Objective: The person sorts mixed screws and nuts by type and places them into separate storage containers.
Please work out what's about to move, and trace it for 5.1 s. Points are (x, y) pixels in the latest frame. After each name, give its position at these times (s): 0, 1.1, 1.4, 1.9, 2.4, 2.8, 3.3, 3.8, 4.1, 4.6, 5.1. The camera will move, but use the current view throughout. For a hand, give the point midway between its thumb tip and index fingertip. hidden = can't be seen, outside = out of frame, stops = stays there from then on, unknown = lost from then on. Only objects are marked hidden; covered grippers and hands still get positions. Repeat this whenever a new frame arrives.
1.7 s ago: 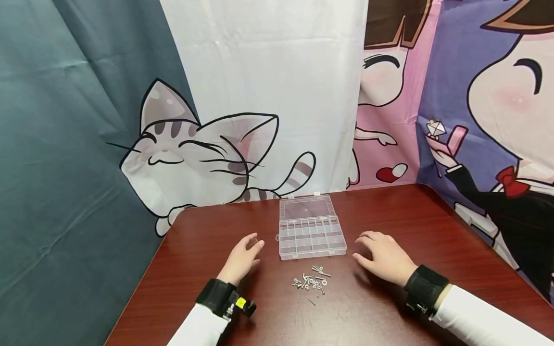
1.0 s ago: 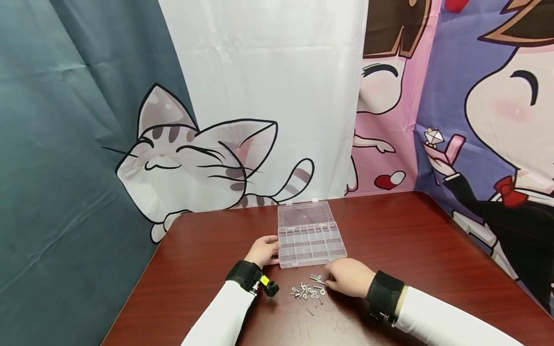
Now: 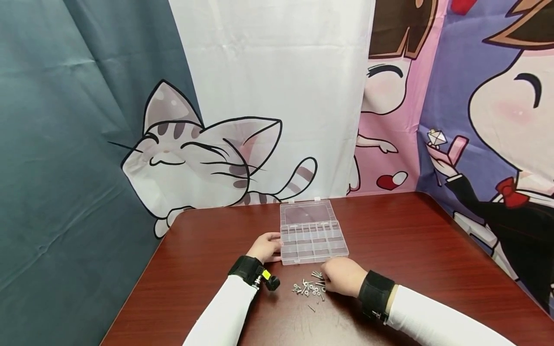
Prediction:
long silver screw: (316, 276) (316, 276) (316, 276) (316, 276) (316, 276) (316, 276) (316, 277) (314, 277) (315, 277) (313, 269) (306, 246)
right hand: (323, 281) (285, 239) (284, 240) (283, 242) (290, 242) (311, 265) (312, 277) (311, 278) (314, 279) (310, 272) (297, 249)

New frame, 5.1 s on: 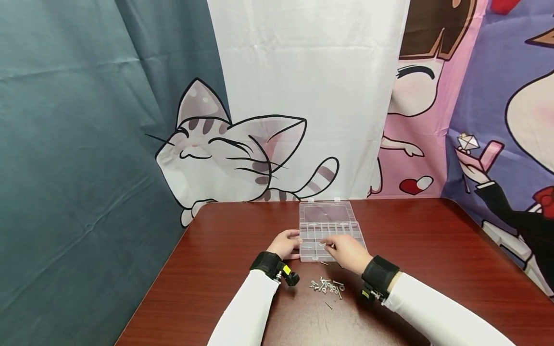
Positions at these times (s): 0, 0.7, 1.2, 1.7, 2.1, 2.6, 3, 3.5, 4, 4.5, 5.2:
long silver screw: (325, 244) (307, 234) hidden hidden hidden hidden hidden hidden hidden hidden hidden
long silver screw: hidden hidden hidden hidden hidden hidden (323, 282) (321, 282) (322, 281) (320, 279) (312, 237)
right hand: (316, 246) (301, 236) (300, 240) (300, 240) (303, 240) (313, 273) (318, 287) (318, 285) (320, 284) (317, 280) (306, 240)

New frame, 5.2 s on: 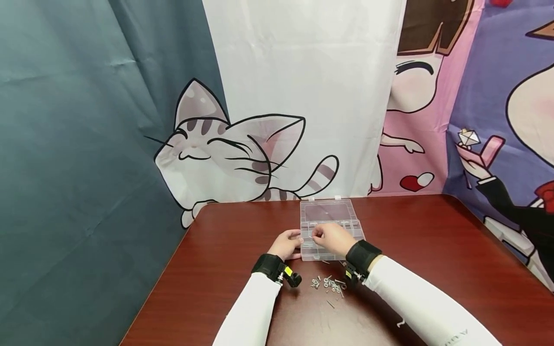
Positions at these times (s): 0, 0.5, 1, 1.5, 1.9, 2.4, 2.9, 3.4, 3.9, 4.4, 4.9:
long silver screw: (339, 282) (339, 282) (339, 282) (339, 282) (339, 282) (339, 282) (340, 281) (339, 280) (338, 273) (344, 246) (332, 235)
right hand: (306, 240) (302, 236) (300, 238) (303, 238) (311, 243) (326, 267) (331, 281) (333, 281) (336, 274) (337, 248) (324, 236)

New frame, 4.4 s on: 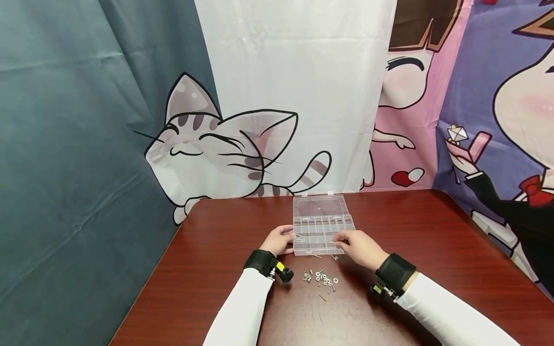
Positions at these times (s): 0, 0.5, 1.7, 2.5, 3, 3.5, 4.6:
long silver screw: (336, 241) (324, 231) (299, 231) (299, 232) hidden hidden hidden
right hand: (329, 244) (316, 232) (294, 234) (292, 235) (294, 237) (306, 248) (328, 287)

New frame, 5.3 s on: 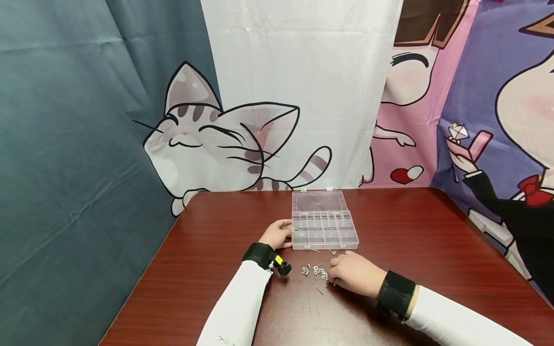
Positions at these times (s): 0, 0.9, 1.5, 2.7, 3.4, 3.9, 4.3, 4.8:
silver screw: (332, 282) (327, 271) (311, 242) (299, 226) (298, 227) hidden hidden hidden
right hand: (326, 283) (323, 272) (306, 244) (292, 229) (292, 229) (292, 231) (294, 234) (310, 249)

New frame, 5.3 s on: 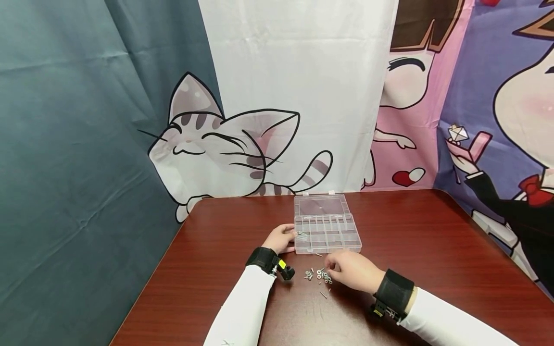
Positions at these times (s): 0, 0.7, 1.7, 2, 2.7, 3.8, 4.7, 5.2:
thin small screw: (324, 295) (323, 294) (321, 293) (318, 281) (305, 241) (300, 242) hidden hidden
right hand: (320, 271) (317, 295) (320, 294) (312, 281) (297, 244) (293, 244) (312, 252) (315, 256)

